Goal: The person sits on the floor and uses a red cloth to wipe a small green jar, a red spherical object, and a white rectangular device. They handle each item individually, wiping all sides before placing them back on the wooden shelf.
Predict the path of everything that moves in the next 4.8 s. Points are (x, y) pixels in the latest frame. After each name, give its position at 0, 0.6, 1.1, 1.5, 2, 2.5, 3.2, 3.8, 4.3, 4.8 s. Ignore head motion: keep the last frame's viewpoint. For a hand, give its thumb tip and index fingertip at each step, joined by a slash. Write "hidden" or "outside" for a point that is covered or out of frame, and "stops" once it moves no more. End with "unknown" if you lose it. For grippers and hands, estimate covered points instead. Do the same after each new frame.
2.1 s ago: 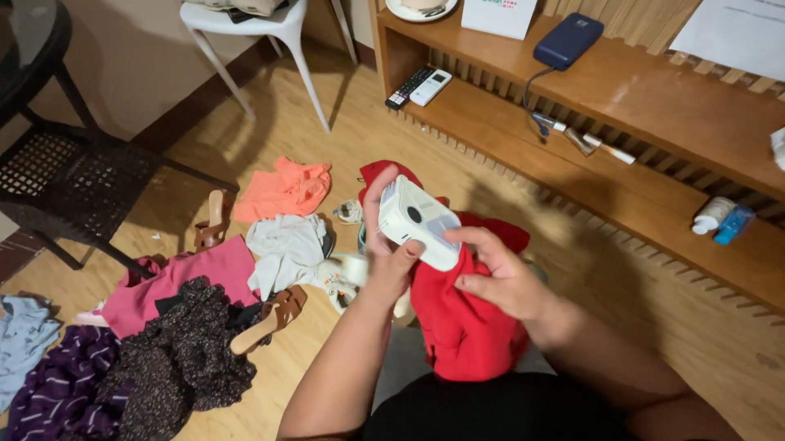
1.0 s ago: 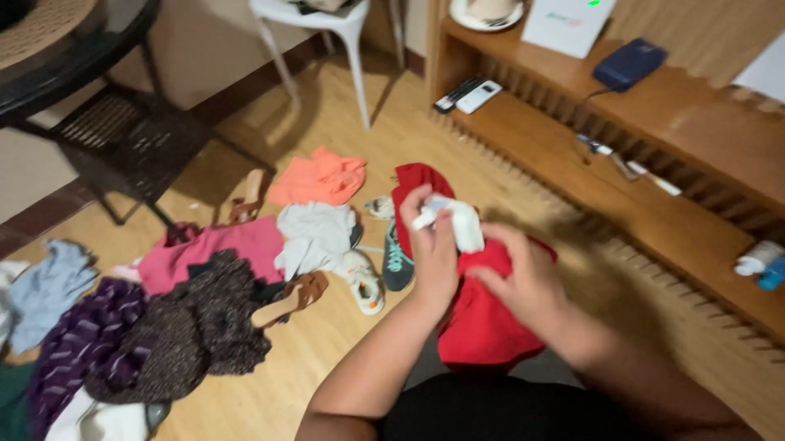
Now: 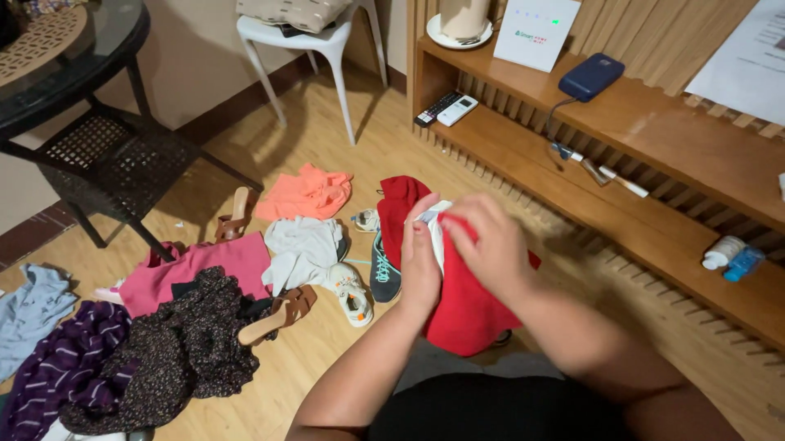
white rectangular device: (433, 229) (441, 237) (444, 247) (441, 244) (400, 220) (406, 219) (399, 216) (400, 222) (387, 219) (395, 220)
red cloth: (467, 294) (470, 307) (485, 287) (478, 297) (434, 290) (445, 311) (432, 301) (442, 297) (433, 287) (435, 298)
left hand: (410, 223)/(426, 196) (465, 276)/(425, 197) (477, 295)/(432, 208) (448, 271)/(433, 199) (360, 209)/(373, 188) (375, 226)/(397, 191) (374, 204)/(385, 182) (383, 207)/(386, 194) (356, 203)/(369, 192) (375, 206)/(386, 194)
right hand: (444, 222)/(444, 212) (458, 233)/(456, 218) (452, 251)/(450, 244) (446, 214)/(448, 201) (429, 254)/(430, 236) (420, 251)/(438, 234) (428, 255)/(426, 231) (435, 256)/(411, 234) (434, 269)/(408, 249) (426, 256)/(400, 238)

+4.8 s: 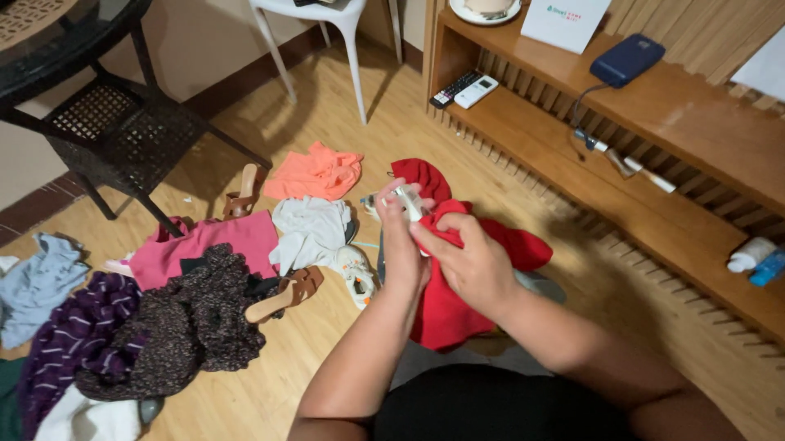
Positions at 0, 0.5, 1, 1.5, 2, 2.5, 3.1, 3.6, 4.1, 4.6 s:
white rectangular device: (408, 209) (406, 217) (425, 194) (429, 201) (424, 204) (420, 215) (421, 218) (422, 218) (420, 213) (415, 223)
red cloth: (446, 292) (446, 262) (445, 283) (457, 296) (446, 267) (438, 290) (445, 295) (443, 288) stops
left hand: (388, 194)/(400, 182) (361, 197)/(391, 184) (414, 187)/(388, 174) (401, 214)/(401, 162) (395, 218)/(424, 176) (381, 218)/(426, 189) (381, 207)/(417, 194) (384, 204)/(424, 191) (380, 200)/(424, 187) (377, 201)/(421, 189)
right hand: (439, 248)/(413, 229) (440, 252)/(428, 244) (436, 224)/(455, 184) (431, 237)/(441, 195) (433, 230)/(436, 218) (416, 248)/(421, 236) (428, 239)/(421, 231) (422, 246)/(415, 242) (417, 242)/(411, 235) (430, 232)/(422, 222)

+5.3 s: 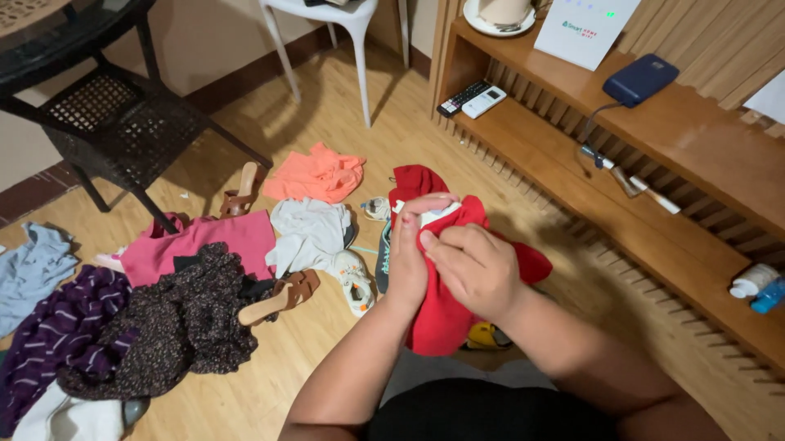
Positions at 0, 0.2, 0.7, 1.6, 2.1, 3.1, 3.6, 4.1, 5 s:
white rectangular device: (434, 218) (437, 224) (460, 206) (547, 187) (515, 189) (399, 190) (459, 124) (749, 104) outside
red cloth: (444, 292) (445, 292) (473, 272) (501, 290) (497, 278) (409, 295) (448, 227) (640, 230) (672, 214)
left hand: (399, 212)/(446, 206) (394, 213)/(438, 201) (479, 208)/(460, 184) (571, 199)/(564, 167) (532, 198)/(519, 172) (384, 189)/(389, 153) (462, 111)/(456, 91) (770, 133)/(754, 60) outside
right hand: (431, 250)/(424, 244) (440, 257)/(434, 250) (498, 201)/(491, 181) (538, 216)/(523, 213) (517, 212)/(511, 203) (424, 226)/(425, 214) (464, 186)/(468, 182) (673, 171)/(676, 152) (736, 159)/outside

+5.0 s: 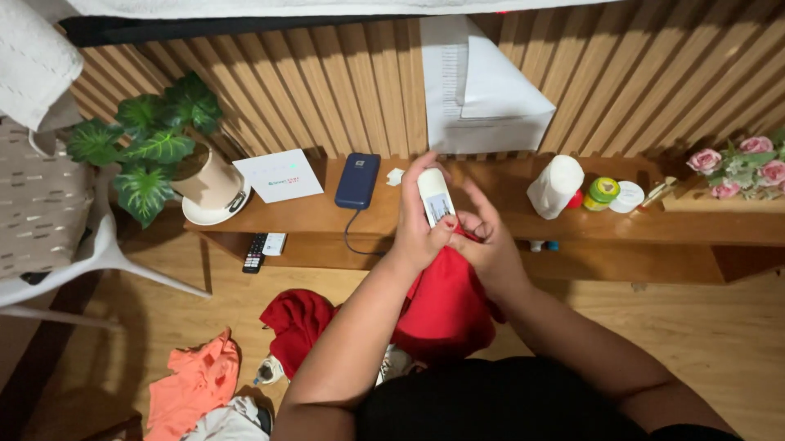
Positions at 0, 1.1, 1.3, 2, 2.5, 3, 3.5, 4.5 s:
white rectangular device: (435, 200) (441, 197) (436, 195) (430, 204) (437, 214) (430, 218) (409, 209) (396, 208)
red cloth: (443, 300) (460, 229) (457, 254) (454, 265) (448, 269) (451, 254) (431, 244) (434, 266)
left hand: (454, 218)/(430, 151) (454, 200)/(439, 165) (453, 207)/(434, 164) (427, 193)/(421, 187) (465, 218)/(435, 200) (453, 219)/(432, 196) (430, 207)/(400, 201) (393, 205)/(375, 205)
right hand: (445, 239)/(467, 182) (457, 225)/(462, 181) (454, 233)/(456, 199) (434, 241)/(458, 200) (471, 202)/(455, 185) (449, 222)/(438, 194) (428, 252)/(431, 205) (437, 260)/(410, 235)

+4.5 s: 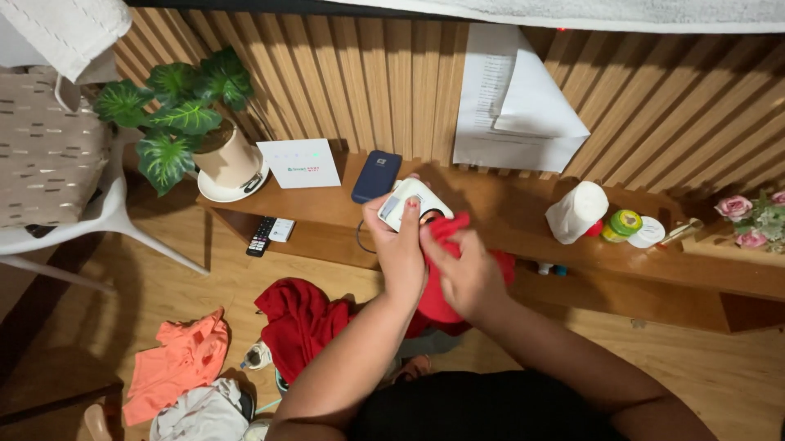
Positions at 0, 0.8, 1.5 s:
white rectangular device: (415, 208) (432, 214) (443, 214)
red cloth: (443, 272) (453, 292) (447, 297)
left hand: (413, 205)/(394, 203) (434, 210)/(414, 205) (451, 203)/(429, 197)
right hand: (446, 267)/(424, 238) (436, 230)/(459, 210) (444, 238)/(452, 221)

